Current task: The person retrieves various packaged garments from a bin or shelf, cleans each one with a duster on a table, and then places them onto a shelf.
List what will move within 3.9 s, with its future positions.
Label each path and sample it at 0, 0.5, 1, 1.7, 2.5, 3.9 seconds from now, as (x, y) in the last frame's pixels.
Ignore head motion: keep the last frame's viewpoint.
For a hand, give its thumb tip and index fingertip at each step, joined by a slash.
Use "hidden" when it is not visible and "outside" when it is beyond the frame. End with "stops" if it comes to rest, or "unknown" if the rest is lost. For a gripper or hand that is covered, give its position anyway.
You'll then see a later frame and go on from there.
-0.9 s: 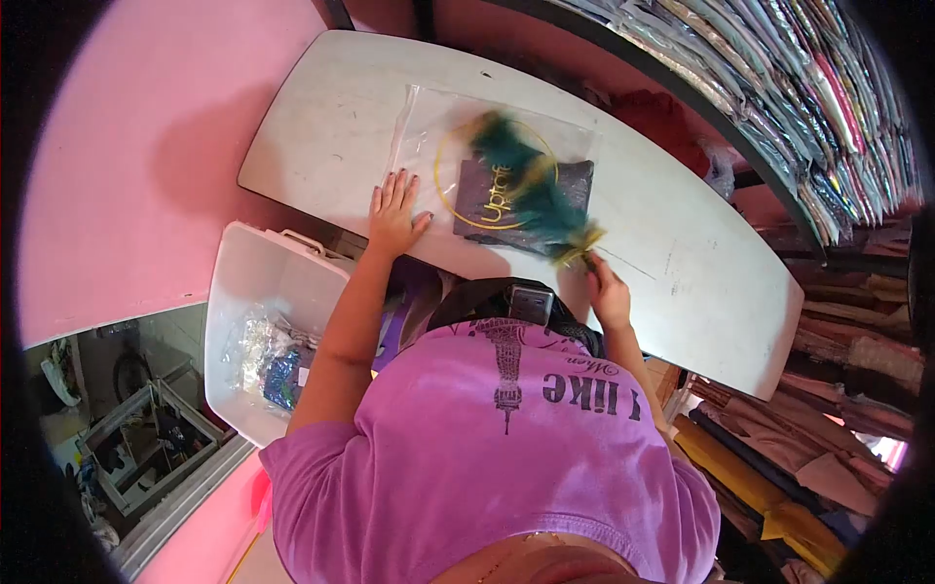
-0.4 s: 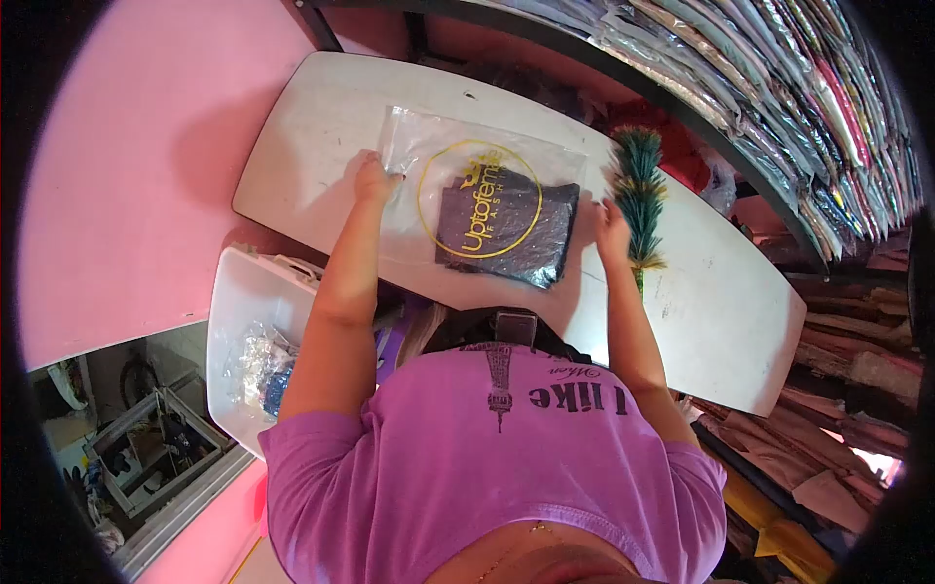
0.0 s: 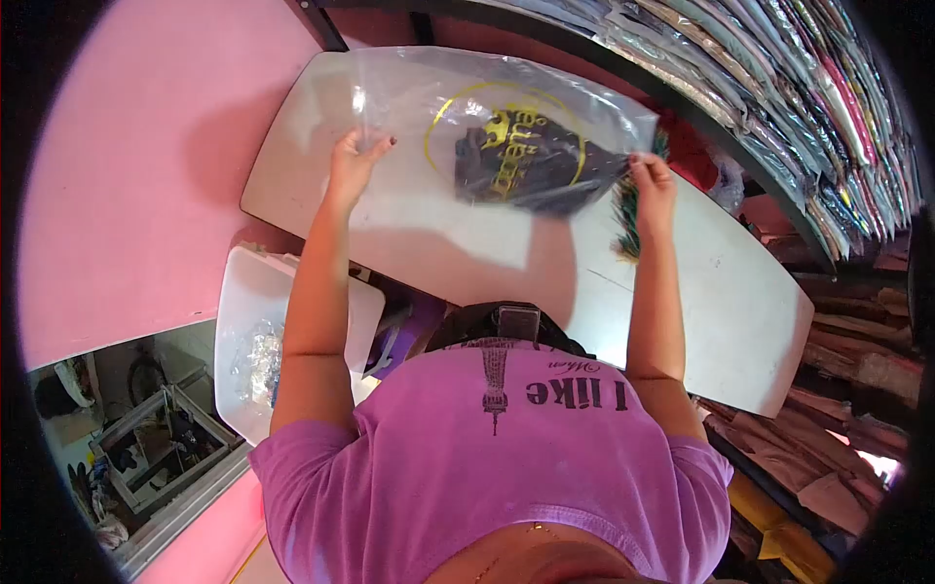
green feather duster: (634, 201) (644, 210) (472, 240) (507, 214) (669, 263) (669, 263)
dark garment in clear plastic bag with yellow logo: (508, 139) (490, 213) (490, 213) (490, 213) (495, 212) (558, 215)
left hand: (392, 147)/(388, 141) (361, 247)/(387, 236) (334, 246)/(347, 232) (353, 241)/(353, 219) (437, 223)/(449, 200) (482, 218)/(481, 213)
right hand: (630, 165)/(629, 164) (640, 280)/(663, 269) (518, 333)/(525, 307) (504, 332)/(510, 314) (537, 306)/(545, 281) (611, 283)/(613, 279)

